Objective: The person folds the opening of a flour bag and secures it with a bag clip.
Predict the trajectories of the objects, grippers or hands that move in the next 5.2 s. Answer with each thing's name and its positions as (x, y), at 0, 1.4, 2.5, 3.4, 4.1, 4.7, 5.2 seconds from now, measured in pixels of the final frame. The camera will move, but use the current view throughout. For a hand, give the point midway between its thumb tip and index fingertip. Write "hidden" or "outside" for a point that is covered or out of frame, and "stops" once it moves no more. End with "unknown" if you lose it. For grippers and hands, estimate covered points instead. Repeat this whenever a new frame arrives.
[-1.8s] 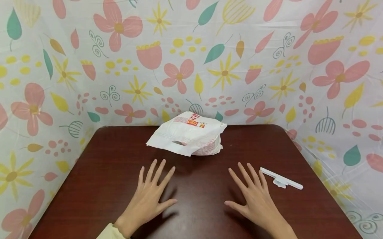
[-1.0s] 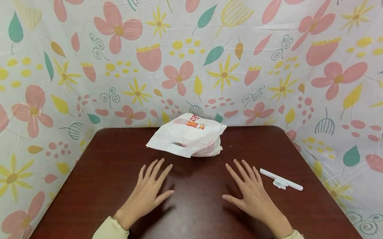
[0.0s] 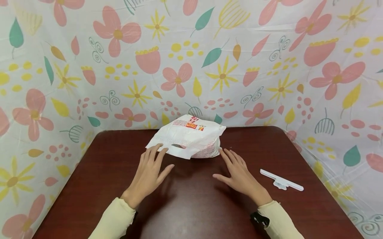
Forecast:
white flour bag with red print: (190, 137) (198, 138) (198, 139) (199, 143) (200, 148) (200, 153) (201, 157)
left hand: (177, 157) (192, 128) (193, 131) (193, 135) (192, 141) (192, 146) (193, 150)
right hand: (223, 162) (216, 143) (217, 145) (217, 149) (218, 155) (219, 161) (220, 164)

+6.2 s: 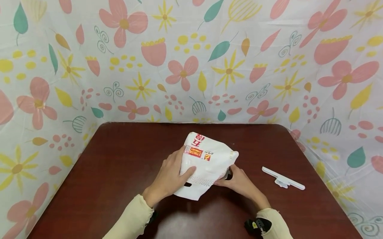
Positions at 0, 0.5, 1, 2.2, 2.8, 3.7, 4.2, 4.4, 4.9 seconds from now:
white flour bag with red print: (205, 164) (207, 170) (207, 177) (200, 175) (199, 175) (194, 174) (193, 171) stops
left hand: (196, 156) (197, 163) (198, 169) (191, 191) (192, 195) (189, 191) (175, 179) (166, 171) (152, 146)
right hand: (223, 171) (224, 177) (225, 187) (240, 174) (229, 179) (212, 187) (220, 173) (223, 166) (225, 153)

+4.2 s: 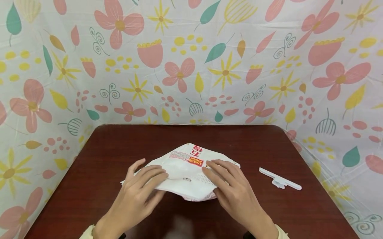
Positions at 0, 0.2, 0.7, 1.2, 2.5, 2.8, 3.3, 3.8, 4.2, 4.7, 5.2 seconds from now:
white flour bag with red print: (190, 173) (191, 173) (192, 172) (195, 167) (197, 160) stops
left hand: (172, 181) (163, 173) (149, 148) (163, 151) (169, 135) (168, 133) (167, 136) (165, 136) (162, 134) (152, 124) (165, 121)
right hand: (217, 175) (220, 168) (222, 154) (230, 148) (239, 154) stops

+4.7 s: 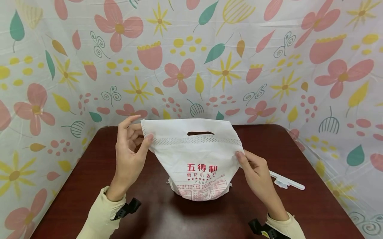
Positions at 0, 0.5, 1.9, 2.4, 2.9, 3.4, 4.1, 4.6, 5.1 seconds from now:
left hand: (152, 126) (164, 123) (219, 133) (213, 134) (209, 141) (207, 146) (216, 145) (212, 145) (207, 147)
right hand: (240, 154) (241, 155) (239, 157) (237, 159) (235, 160) stops

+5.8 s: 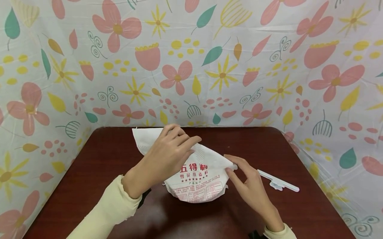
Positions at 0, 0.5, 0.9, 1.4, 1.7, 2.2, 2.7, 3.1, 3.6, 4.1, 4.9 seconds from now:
left hand: (202, 145) (203, 153) (202, 153) (203, 152) (204, 154) (204, 155) (202, 156) (199, 158) stops
right hand: (232, 164) (228, 163) (234, 165) (238, 166) (239, 167) (237, 166) (215, 158) (205, 159) (207, 161) (214, 162) (233, 166)

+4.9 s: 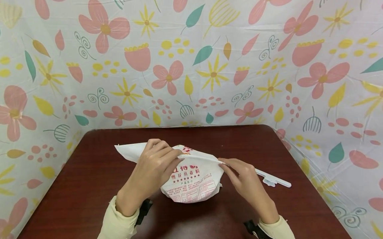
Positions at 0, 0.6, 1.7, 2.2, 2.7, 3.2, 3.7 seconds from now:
right hand: (226, 164) (228, 164) (243, 165) (250, 166) (252, 169) (260, 170) (268, 174)

